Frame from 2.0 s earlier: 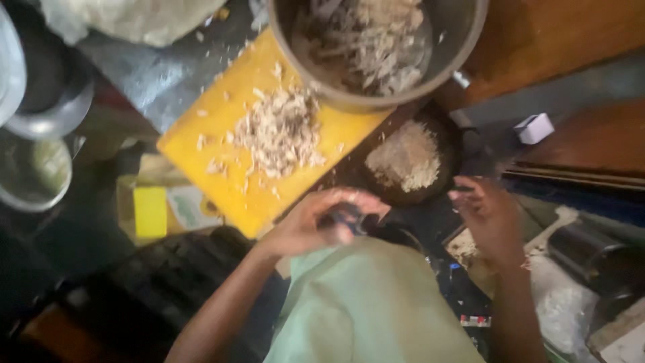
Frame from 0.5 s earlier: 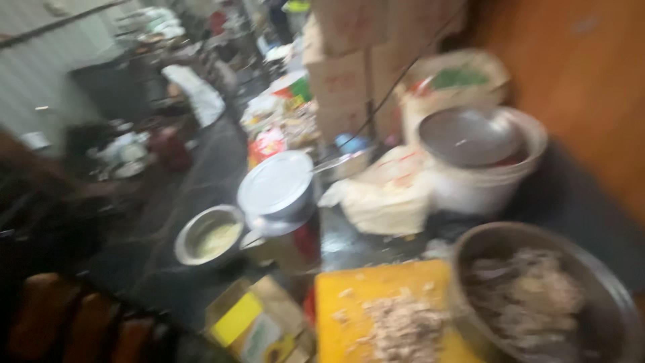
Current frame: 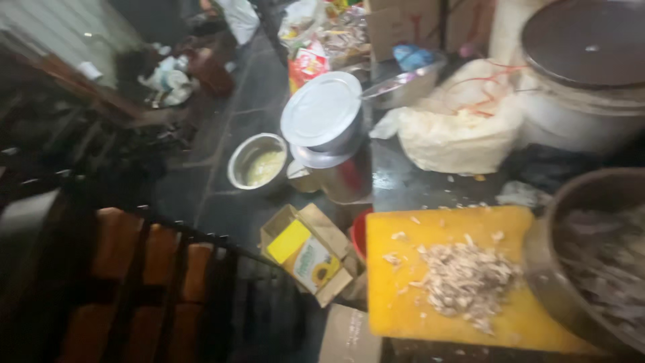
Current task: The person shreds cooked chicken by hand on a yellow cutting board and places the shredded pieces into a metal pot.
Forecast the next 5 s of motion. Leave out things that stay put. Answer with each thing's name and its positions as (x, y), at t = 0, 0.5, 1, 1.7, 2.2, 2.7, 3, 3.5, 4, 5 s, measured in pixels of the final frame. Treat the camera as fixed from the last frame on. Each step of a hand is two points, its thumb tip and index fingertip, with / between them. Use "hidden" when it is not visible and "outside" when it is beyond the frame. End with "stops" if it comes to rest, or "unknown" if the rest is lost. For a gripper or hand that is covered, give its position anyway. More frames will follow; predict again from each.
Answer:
large piece of cooked chicken: (606, 289) (606, 289) (606, 289) (588, 265) (596, 273) (601, 288) (630, 275) (577, 283) (372, 308) (357, 228)
right hand: (470, 303)/(477, 300) outside outside (568, 282)/(609, 254) (583, 288)/(613, 260) (618, 286)/(631, 273) outside (643, 294)/(585, 266) (396, 314)/(393, 291) outside

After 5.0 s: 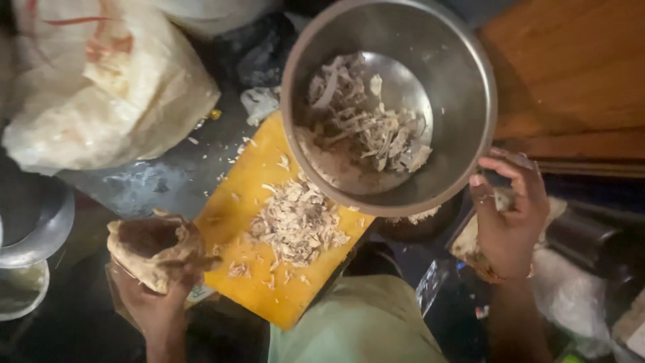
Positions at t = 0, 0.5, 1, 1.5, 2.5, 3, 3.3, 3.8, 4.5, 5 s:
large piece of cooked chicken: (156, 252) (226, 235) (222, 241) (201, 271) (214, 256) (246, 257) (248, 267) (248, 267) (213, 256) (212, 274)
left hand: (188, 270)/(139, 243) (255, 256)/(185, 221) (246, 257)/(177, 230) (241, 273)/(181, 268) (200, 248)/(184, 234) (201, 251)/(192, 235) (236, 302)/(223, 290) (246, 309)/(218, 304) (219, 267)/(154, 280) (169, 301)/(140, 288)
right hand: (474, 177)/(489, 164) (395, 162)/(387, 122) (365, 113)/(361, 77) (233, 281)/(204, 231) (257, 262)/(233, 251) (306, 226)/(282, 224) (338, 248)/(320, 229) (302, 259)/(287, 241) (277, 234)/(266, 224) (247, 269)/(211, 229)

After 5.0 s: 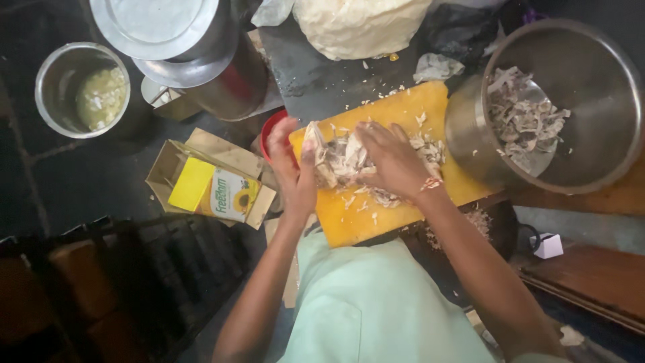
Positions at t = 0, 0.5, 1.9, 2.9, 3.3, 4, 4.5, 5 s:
left hand: (310, 147)/(292, 125) (341, 161)/(335, 144) (331, 174)/(318, 152) (297, 178)/(290, 160) (320, 188)/(313, 175) (360, 181)/(361, 177) (362, 200)/(363, 195) (444, 158)/(439, 140)
right hand: (354, 177)/(359, 127) (403, 162)/(394, 152) (374, 153)/(372, 136) (368, 137)/(375, 135) (403, 148)/(397, 138) (414, 181)/(420, 175) (375, 203)/(372, 194) (409, 181)/(412, 167)

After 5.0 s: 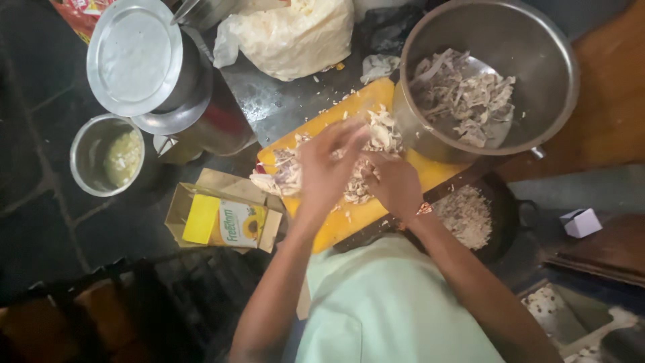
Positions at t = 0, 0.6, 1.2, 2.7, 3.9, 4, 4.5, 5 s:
large piece of cooked chicken: (283, 171) (283, 171) (278, 161) (287, 173) (299, 166) stops
left hand: (363, 138)/(360, 125) (317, 166)/(312, 150) (273, 191)/(265, 180) (320, 183)/(316, 164) (327, 199)/(328, 192) (325, 197)/(325, 193) (296, 200)/(295, 199) (321, 203)/(322, 207)
right hand: (363, 170)/(364, 158) (356, 164)/(353, 159) (301, 141)/(302, 127) (357, 169)/(348, 167) (342, 192)/(338, 188) (344, 189)/(340, 186) (361, 159)/(354, 152) (341, 190)/(341, 189)

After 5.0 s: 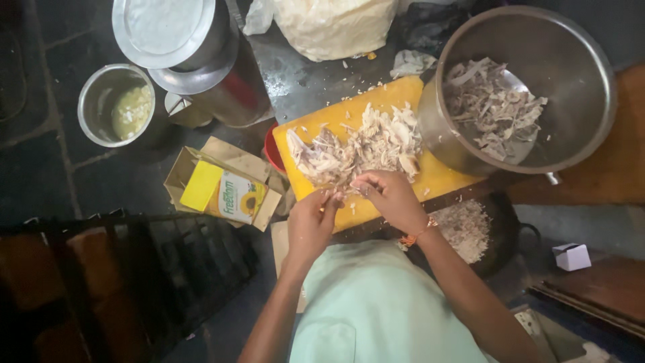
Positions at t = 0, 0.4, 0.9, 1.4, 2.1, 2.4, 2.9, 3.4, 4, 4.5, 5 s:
left hand: (337, 196)/(336, 200) (322, 188)/(321, 185) (337, 192)/(342, 189) (329, 182)/(334, 178) (321, 182)/(316, 151) (321, 179)/(314, 152) (313, 183)/(271, 150) (313, 152)/(280, 139) (315, 154)/(280, 141) (293, 158)/(261, 145) (314, 144)/(311, 122)
right hand: (358, 185)/(357, 184) (369, 171)/(367, 167) (388, 171)/(382, 163) (441, 154)/(443, 146) (333, 175)/(325, 161) (346, 172)/(338, 164) (390, 161)/(390, 153) (326, 164)/(342, 122) (331, 158)/(337, 119) (383, 126)/(378, 125) (365, 153)/(360, 141)

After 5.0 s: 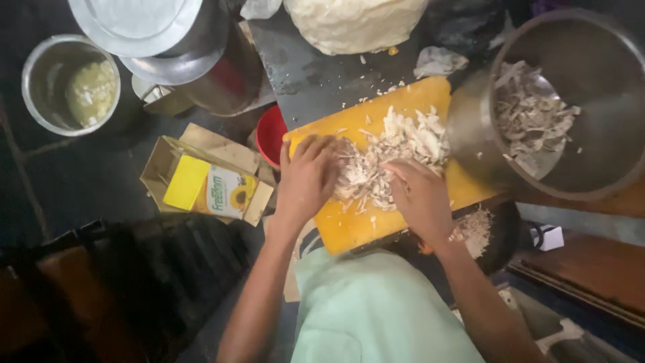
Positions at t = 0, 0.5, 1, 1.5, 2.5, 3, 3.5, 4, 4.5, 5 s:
left hand: (335, 166)/(333, 142) (331, 162)/(324, 157) (324, 170)/(322, 163) (322, 177)/(320, 174) (324, 183)/(325, 169) (324, 186)/(320, 183) (410, 189)/(410, 174) (382, 179)/(376, 171) (395, 189)/(394, 184) (379, 181)/(373, 182)
right hand: (391, 181)/(386, 167) (351, 173)/(354, 155) (416, 141)/(415, 139) (372, 158)/(373, 149) (384, 143)/(373, 127) (424, 150)/(414, 171) (429, 187)/(423, 177) (440, 168)/(440, 155) (413, 180)/(401, 165) (430, 163)/(428, 157)

